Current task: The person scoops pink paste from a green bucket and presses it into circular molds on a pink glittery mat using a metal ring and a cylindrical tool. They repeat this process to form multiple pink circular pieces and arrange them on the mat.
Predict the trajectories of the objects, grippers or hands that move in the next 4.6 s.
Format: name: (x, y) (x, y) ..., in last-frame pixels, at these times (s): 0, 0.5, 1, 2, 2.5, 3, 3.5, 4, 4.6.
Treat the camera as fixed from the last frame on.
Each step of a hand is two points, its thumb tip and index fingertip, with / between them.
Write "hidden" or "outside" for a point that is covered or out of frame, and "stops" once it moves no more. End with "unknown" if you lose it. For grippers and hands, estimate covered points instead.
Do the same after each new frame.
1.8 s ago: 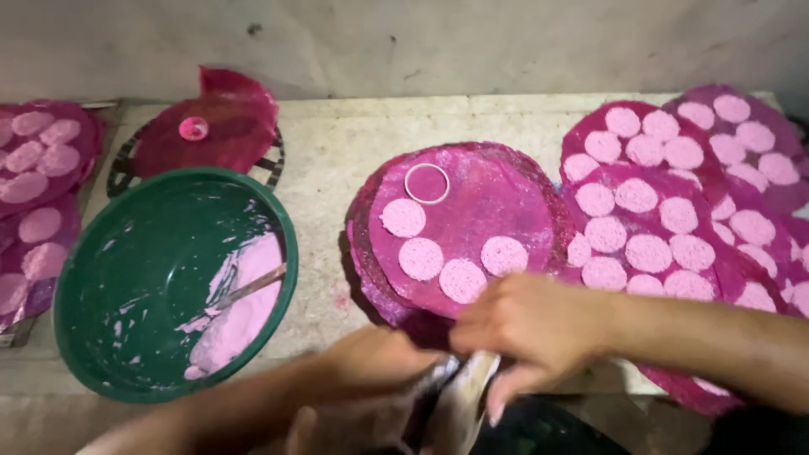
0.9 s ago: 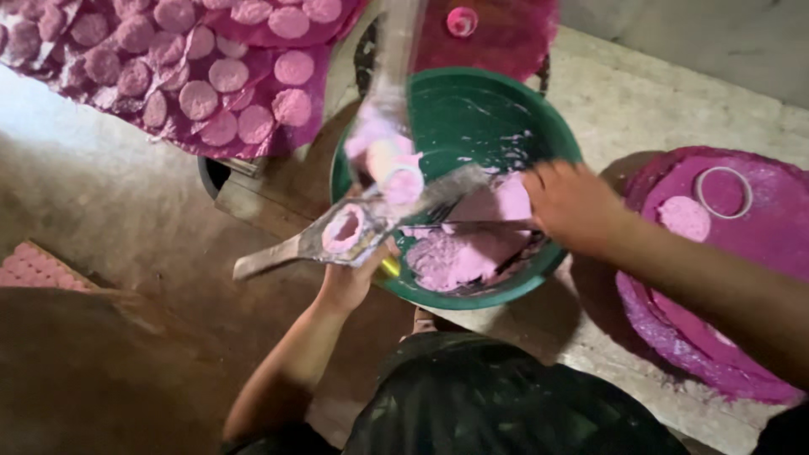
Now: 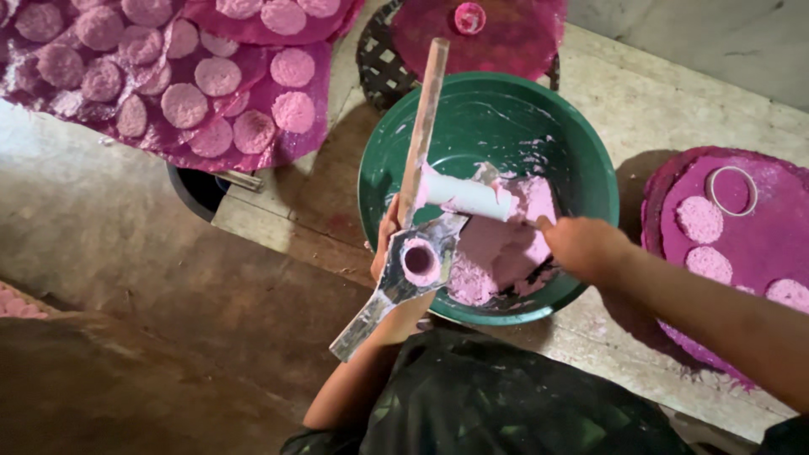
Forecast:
wooden dough press with brass barrel: (418, 233) (391, 202) (467, 220) (447, 225) (447, 218) (431, 176) (440, 158) (436, 156) (773, 425)
thin wooden spatula: (528, 222) (538, 261) (541, 221) (536, 251) (525, 243) (476, 184) (488, 214) (513, 262) (504, 270)
left hand: (391, 227)/(400, 197) (396, 189)/(371, 151) (470, 250)/(463, 194) (447, 244)/(451, 196) (454, 233)/(451, 194) (443, 194)/(422, 162) (456, 191)/(445, 142) (452, 213)/(450, 179) (706, 426)/(730, 387)
right hand: (558, 242)/(547, 224) (572, 272)/(551, 265) (571, 238)/(542, 222) (597, 292)/(584, 271) (593, 291)/(571, 260) (545, 246)/(531, 203) (519, 247)/(514, 217) (559, 269)/(553, 227) outside

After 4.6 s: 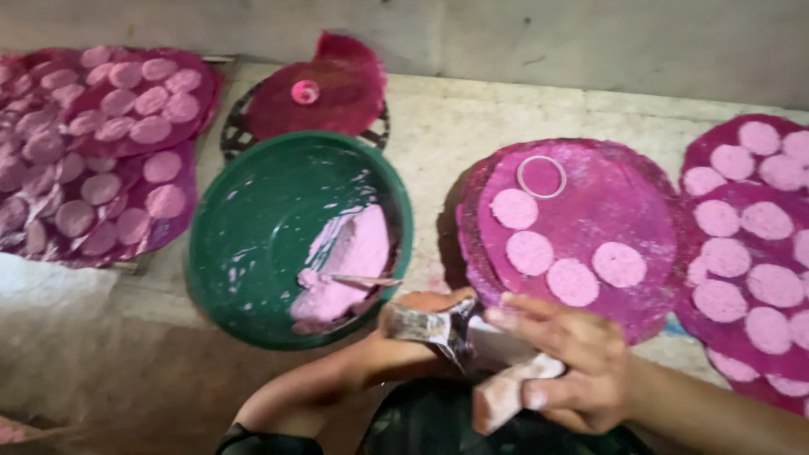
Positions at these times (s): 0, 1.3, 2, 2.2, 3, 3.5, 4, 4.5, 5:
wooden dough press with brass barrel: (487, 348) (652, 257) (572, 219) (542, 205) (529, 197) (541, 202) (533, 200) (635, 208) (670, 232)
white ring mold: (541, 177) (541, 177) (541, 177) (541, 177) (541, 177) (541, 177) (541, 177) (508, 241) (518, 234)
round pink glittery mat stack: (571, 240) (554, 251) (570, 231) stops
left hand: (468, 368)/(488, 327) (465, 277)/(454, 260) (466, 153)/(497, 148) (444, 155)/(464, 152) (439, 149)/(459, 150) (448, 155)/(469, 157) (446, 141)/(475, 142) (516, 268)/(493, 213) (523, 258)/(509, 208)
right hand: (525, 373)/(523, 367) (664, 343)/(652, 306) (620, 224)/(612, 277) (592, 204)/(580, 246) (567, 208)/(565, 222) (574, 210)/(587, 247) (568, 213)/(559, 216) (660, 249)/(619, 226) (711, 277)/(647, 259)

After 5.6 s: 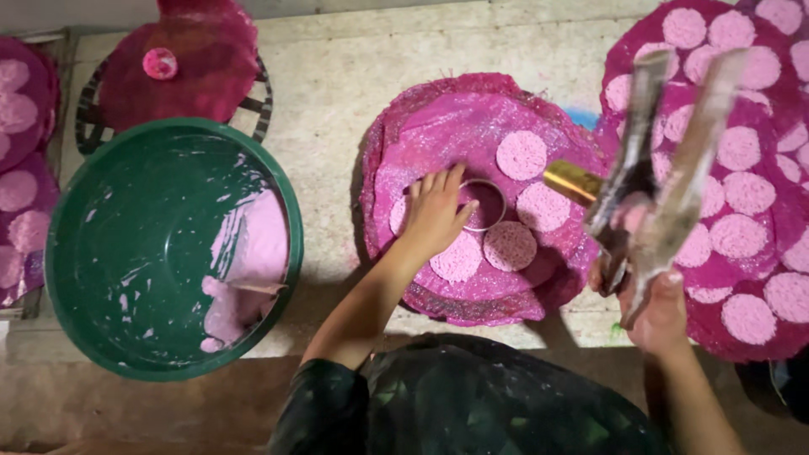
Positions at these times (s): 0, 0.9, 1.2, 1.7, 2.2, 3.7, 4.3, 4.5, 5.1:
wooden dough press with brass barrel: (638, 217) (480, 196) (475, 174) (495, 178) (487, 160) (635, 211) (650, 219) (653, 218) (390, 419)
white ring mold: (479, 205) (468, 215) (468, 215) (468, 215) (468, 215) (480, 205) (477, 204) (477, 198) (427, 152)
left hand: (476, 203)/(458, 160) (385, 145)/(398, 159) (384, 123)/(395, 139) (401, 123)/(409, 140) (398, 98)/(408, 115) (463, 219)/(473, 179) (482, 236)/(470, 164) (484, 231)/(466, 156) (411, 442)/(423, 394)
right hand: (675, 284)/(615, 250) (516, 193)/(546, 231) (512, 176)/(535, 197) (526, 176)/(545, 205) (526, 163)/(535, 178) (673, 253)/(614, 238) (683, 266)/(620, 247) (685, 267)/(623, 247) (461, 453)/(463, 376)

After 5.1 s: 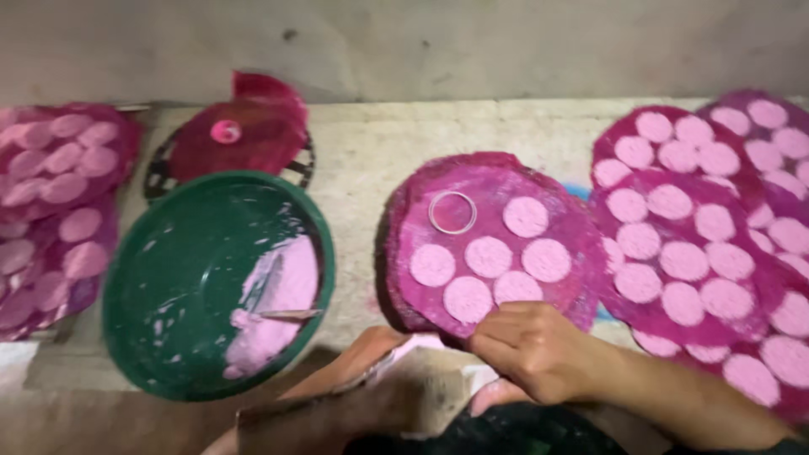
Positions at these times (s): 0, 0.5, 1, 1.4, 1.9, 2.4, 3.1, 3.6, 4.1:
wooden dough press with brass barrel: (417, 385) outside (50, 368) (64, 363) (75, 338) (101, 325) (100, 327) (70, 327) (89, 326)
thin wooden spatula: (286, 313) (286, 313) (286, 313) (251, 306) (248, 344) (215, 297) (138, 317) (143, 310) (127, 320)
left hand: (434, 409)/(444, 373) outside/(226, 451) (41, 429)/(84, 417) (76, 354)/(64, 329) (98, 338)/(48, 316) (120, 337)/(87, 291) (130, 344)/(79, 292) (73, 331)/(83, 310) (111, 332)/(83, 294)
right hand: (478, 410)/(480, 345) outside (145, 280)/(101, 274) (258, 317)/(250, 302) (249, 364)/(230, 342) (190, 311)/(208, 299) (122, 340)/(114, 319) (149, 321)/(130, 301) (120, 343)/(120, 313)

